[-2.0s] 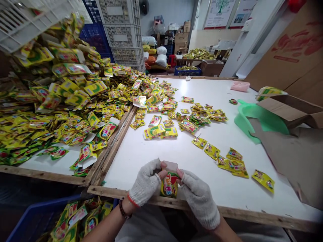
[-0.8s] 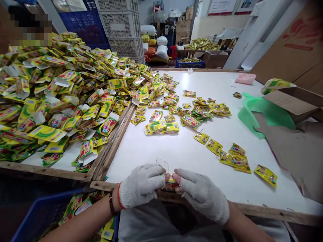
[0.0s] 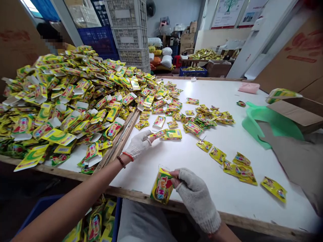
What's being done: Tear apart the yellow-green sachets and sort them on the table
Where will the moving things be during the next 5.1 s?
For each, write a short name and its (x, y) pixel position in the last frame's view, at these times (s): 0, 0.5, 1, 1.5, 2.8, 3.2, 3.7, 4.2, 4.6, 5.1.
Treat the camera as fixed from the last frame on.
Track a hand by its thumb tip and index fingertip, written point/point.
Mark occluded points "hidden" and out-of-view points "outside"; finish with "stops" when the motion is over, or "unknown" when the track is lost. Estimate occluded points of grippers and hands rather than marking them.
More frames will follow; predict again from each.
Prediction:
yellow-green snack box: (163, 186) (167, 188) (159, 191) (131, 199) hidden hidden hidden hidden hidden hidden
yellow-green snack box: (156, 136) (153, 150) (153, 150) (150, 151) (167, 181) (173, 182) (174, 184) (174, 185) (173, 188) hidden
left hand: (156, 138)/(155, 137) (169, 177)/(168, 171) (158, 177)/(155, 174) (137, 174)/(138, 175) unknown
right hand: (174, 179)/(170, 175) (178, 177)/(174, 176) (167, 176)/(164, 176) (157, 165)/(149, 161) (186, 197)/(179, 172) (183, 181)/(182, 169) (182, 171)/(179, 161) (180, 172)/(177, 172) (184, 183)/(175, 176) (171, 145)/(167, 132)

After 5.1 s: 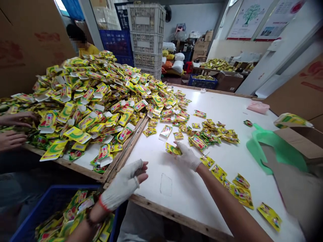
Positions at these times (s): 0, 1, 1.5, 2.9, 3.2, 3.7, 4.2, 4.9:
yellow-green snack box: (173, 149) (174, 195) (175, 197) hidden hidden hidden hidden hidden
yellow-green snack box: hidden hidden hidden (164, 170) (172, 192) (173, 195) (172, 195) (173, 198)
left hand: (147, 175)/(146, 162) (173, 183)/(174, 175) (174, 185)/(172, 189) (161, 165)/(158, 151) (169, 181)/(167, 171) (171, 186)/(171, 180) (171, 181)/(172, 179) (171, 188)/(168, 190)
right hand: (176, 157)/(174, 144) (183, 182)/(179, 176) (181, 187)/(177, 186) (172, 177)/(176, 170) (179, 184)/(182, 178) (181, 190)/(179, 184) (181, 184)/(176, 181) (182, 196)/(174, 191)

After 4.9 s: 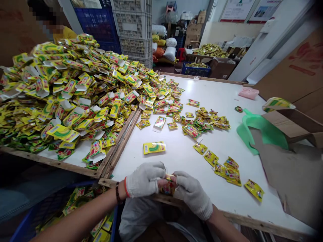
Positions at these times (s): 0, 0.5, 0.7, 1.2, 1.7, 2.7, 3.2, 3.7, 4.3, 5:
yellow-green snack box: (154, 148) (162, 157) (171, 173) (169, 183) (169, 184) hidden hidden hidden hidden hidden
yellow-green snack box: hidden hidden hidden (173, 137) (173, 137) (171, 138) (170, 176) (169, 183) (168, 183) hidden
left hand: (165, 177)/(163, 179) (163, 161)/(165, 152) (170, 172)/(170, 165) (168, 175)/(168, 175) (168, 170)/(168, 174) (132, 181)/(136, 170) (168, 166)/(161, 155) (168, 173)/(169, 172) (168, 169)/(168, 171) (128, 184)/(129, 179)
right hand: (177, 182)/(169, 178) (173, 169)/(173, 162) (175, 167)/(175, 163) (177, 176)/(175, 175) (175, 173)/(170, 171) (175, 142)/(166, 132) (174, 170)/(174, 161) (176, 171)/(173, 167) (174, 170)/(171, 170) (177, 171)/(170, 155)

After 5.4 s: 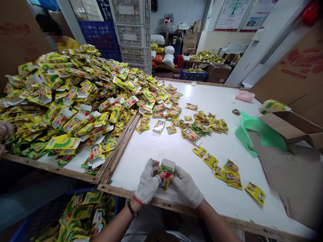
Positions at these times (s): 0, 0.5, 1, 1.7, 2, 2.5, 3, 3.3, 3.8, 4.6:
yellow-green snack box: (166, 175) (165, 185) (165, 186) (145, 193) hidden hidden hidden hidden hidden hidden
yellow-green snack box: (95, 154) (95, 154) (95, 154) (95, 154) (119, 160) (163, 171) (167, 185) (167, 185) (167, 188) hidden
left hand: (165, 171)/(160, 165) (163, 173)/(163, 166) (164, 173)/(164, 175) (138, 161)/(144, 154) (96, 155)/(98, 151) (158, 168)/(156, 172) (164, 177)/(164, 171) (165, 176)/(165, 166) (167, 175)/(166, 180) (121, 181)/(124, 171)
right hand: (170, 175)/(167, 165) (173, 174)/(170, 169) (170, 173)/(166, 173) (161, 180)/(156, 177) (158, 190)/(154, 186) (164, 178)/(162, 163) (175, 179)/(172, 174) (176, 175)/(171, 166) (173, 177)/(169, 177) (207, 162)/(199, 155)

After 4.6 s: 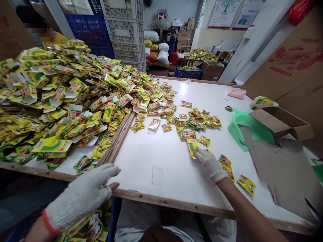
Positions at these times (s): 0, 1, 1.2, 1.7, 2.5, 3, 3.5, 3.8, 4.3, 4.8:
yellow-green snack box: (193, 149) (168, 184) (167, 186) (167, 188) hidden hidden hidden hidden hidden hidden
yellow-green snack box: hidden hidden hidden (126, 172) (133, 177) (161, 174) (165, 183) (165, 184) (165, 187) hidden
left hand: (115, 181)/(118, 171) (166, 174)/(165, 162) (167, 173)/(167, 177) (164, 185)/(165, 188) (128, 174)/(139, 168) (159, 170)/(155, 158) (161, 173)/(162, 164) (162, 171)/(163, 172) (163, 181)/(164, 180) (113, 198)/(119, 196)
right hand: (201, 158)/(193, 152) (175, 173)/(173, 163) (173, 175)/(168, 174) (177, 187)/(169, 181) (147, 175)/(142, 171) (166, 170)/(169, 165) (171, 170)/(168, 163) (169, 171)/(165, 171) (173, 183)/(166, 176) (175, 165)/(172, 160)

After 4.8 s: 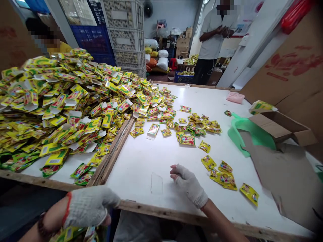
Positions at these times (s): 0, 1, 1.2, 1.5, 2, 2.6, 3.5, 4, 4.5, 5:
yellow-green snack box: (187, 141) (194, 156) (195, 177) (185, 196) (182, 195) (180, 194) (180, 194) (181, 188) (185, 191) (188, 194)
glossy yellow-green snack box: (153, 131) (179, 141) (181, 144) stops
small bunch of yellow sachets: (204, 147) (204, 147) (204, 147) (217, 157) (214, 159) (219, 156) (211, 186) (213, 195) (205, 200) (207, 200)
left hand: (111, 209)/(117, 206) (182, 146)/(179, 138) (195, 166)/(194, 158) (186, 186)/(182, 182) (201, 137)/(204, 137) (210, 149)/(209, 149) (210, 181)/(207, 183) (186, 199)/(188, 185) (185, 197)/(190, 184) (188, 203)/(196, 189)
right hand: (175, 173)/(172, 167) (195, 161)/(191, 150) unknown

